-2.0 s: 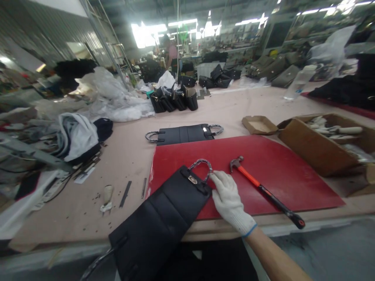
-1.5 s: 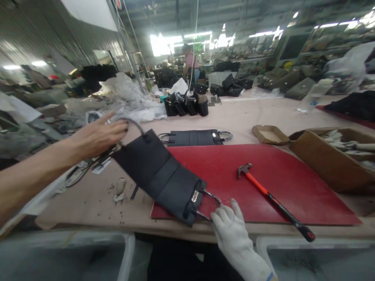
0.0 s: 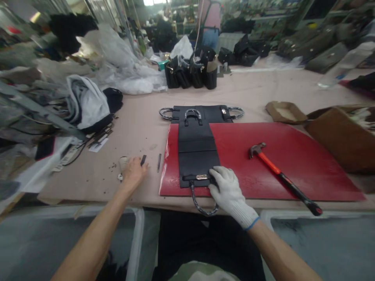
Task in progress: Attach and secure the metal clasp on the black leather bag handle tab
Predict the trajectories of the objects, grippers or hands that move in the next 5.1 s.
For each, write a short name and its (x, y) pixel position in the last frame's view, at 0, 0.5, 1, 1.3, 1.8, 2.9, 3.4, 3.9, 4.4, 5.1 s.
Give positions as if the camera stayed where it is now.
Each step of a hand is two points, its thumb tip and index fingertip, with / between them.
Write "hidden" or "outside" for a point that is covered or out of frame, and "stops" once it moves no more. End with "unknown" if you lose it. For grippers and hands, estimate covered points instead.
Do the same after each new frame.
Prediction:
punch tool wrapped in white tape: (122, 165) (124, 164) (124, 166) (137, 161) (172, 170) (175, 170) (176, 168) (177, 168) (181, 170) (186, 174)
left hand: (147, 163)/(143, 160) (126, 161)/(125, 163) (130, 169)/(125, 170) (146, 164)/(143, 164) (180, 175)/(178, 169) (183, 176)/(181, 172) (183, 174)/(182, 171) (184, 173)/(182, 171) (186, 176)/(187, 172) (190, 178)/(191, 171)
right hand: (214, 183)/(211, 171) (213, 181)/(213, 171) (215, 184)/(213, 172) (216, 185)/(213, 173) (215, 185)/(213, 172) (214, 186)/(212, 172) (214, 186)/(212, 172) (215, 186)/(212, 172) (215, 186)/(212, 173) (283, 181)/(284, 176)

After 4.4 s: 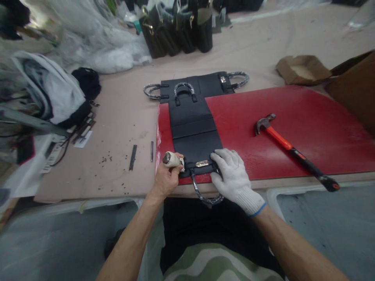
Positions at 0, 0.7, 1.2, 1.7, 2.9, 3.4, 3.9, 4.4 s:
claw hammer with orange and black handle: (292, 149) (292, 152) (326, 147) hidden (259, 153) stops
punch tool wrapped in white tape: (173, 160) (179, 162) (183, 158) (184, 158) (179, 170) (171, 159) (189, 156) (195, 157)
left hand: (181, 165)/(182, 160) (186, 166)/(187, 158) (186, 165)/(188, 162) (187, 165)/(188, 164) (183, 169)/(183, 162) (183, 161)/(183, 158) (202, 158)/(198, 155) (205, 160)/(204, 156)
right hand: (215, 172)/(211, 157) (295, 157)/(296, 151) (307, 163)/(287, 157) unknown

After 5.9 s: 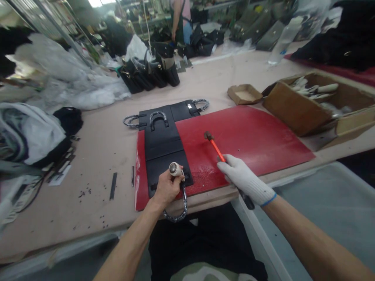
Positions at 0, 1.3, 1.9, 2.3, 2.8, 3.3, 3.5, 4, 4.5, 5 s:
claw hammer with orange and black handle: (226, 164) (236, 165) (226, 159) stops
punch tool wrapped in white tape: (175, 170) (181, 169) (190, 180) (114, 162) (121, 175) stops
flat dark metal chisel: (113, 186) (113, 186) (113, 186) (113, 186) (113, 186) (113, 186) (113, 186) (113, 186) (113, 186) (110, 179)
left hand: (182, 175)/(183, 169) (183, 175)/(185, 174) (184, 177)/(189, 173) (123, 167)/(121, 171) (151, 182)/(151, 180) (159, 185)/(162, 186) (152, 188)/(160, 189) (151, 195)/(160, 189) (143, 193)/(150, 186) (110, 183)/(107, 183)
right hand: (220, 163)/(218, 162) (233, 166)/(234, 168) (188, 178)/(182, 169) (188, 180)/(182, 169) (181, 179)/(178, 173) (180, 176)/(176, 177) (187, 176)/(179, 180) (188, 184)/(175, 180) (190, 178)/(181, 174) (190, 179)/(180, 174)

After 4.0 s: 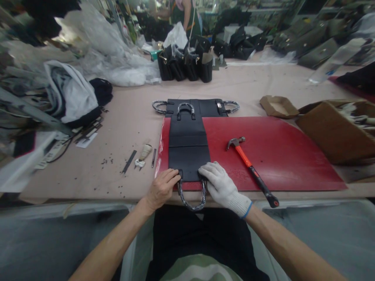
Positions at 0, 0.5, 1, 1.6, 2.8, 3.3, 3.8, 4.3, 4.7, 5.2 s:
flat dark metal chisel: (129, 162) (129, 162) (131, 155) (131, 152) (180, 166) (179, 166) (176, 162) (178, 162) (172, 161) (179, 169)
left hand: (171, 180)/(181, 177) (166, 177)/(173, 172) (130, 159)/(127, 159) (139, 155)/(134, 156) (184, 168)/(183, 167) (183, 168)/(183, 167) (182, 164)/(178, 162) (181, 165)/(180, 161) (179, 163)/(176, 161) (183, 170)/(185, 168)

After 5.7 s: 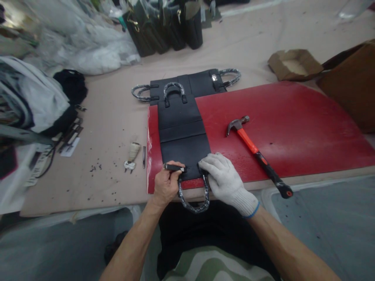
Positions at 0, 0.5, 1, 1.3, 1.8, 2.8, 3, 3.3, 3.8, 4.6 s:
claw hammer with orange and black handle: (257, 152) (254, 153) (255, 153) (259, 155) (252, 176) (215, 157) stops
flat dark metal chisel: (173, 167) (179, 167) (183, 165) (183, 164) (185, 165) (179, 170) (173, 169) (170, 169) (177, 168) (183, 167)
left hand: (178, 169)/(181, 166) (182, 169)/(185, 167) (184, 169)/(187, 165) (184, 169)/(187, 166) (184, 169)/(188, 166) (183, 172)/(185, 168) (178, 171)/(181, 168) (176, 171)/(178, 168) (182, 169)/(185, 166) (186, 169)/(189, 166)
right hand: (211, 175)/(199, 166) (247, 161)/(251, 147) (252, 157)/(250, 148) (252, 166)/(245, 168) (244, 190)/(238, 188) (209, 160)/(213, 160) stops

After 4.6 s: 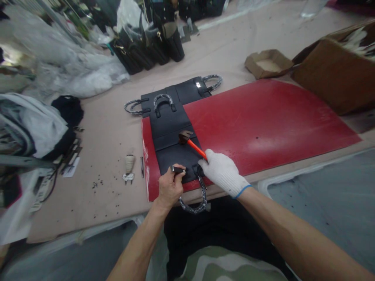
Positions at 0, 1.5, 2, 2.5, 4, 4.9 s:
claw hammer with orange and black handle: (208, 158) hidden hidden (240, 151) stops
flat dark metal chisel: (178, 170) hidden hidden (154, 169) (106, 182) (106, 182)
thin metal punch rod: (142, 167) (142, 167) (142, 167) (142, 167) (134, 166) (173, 167)

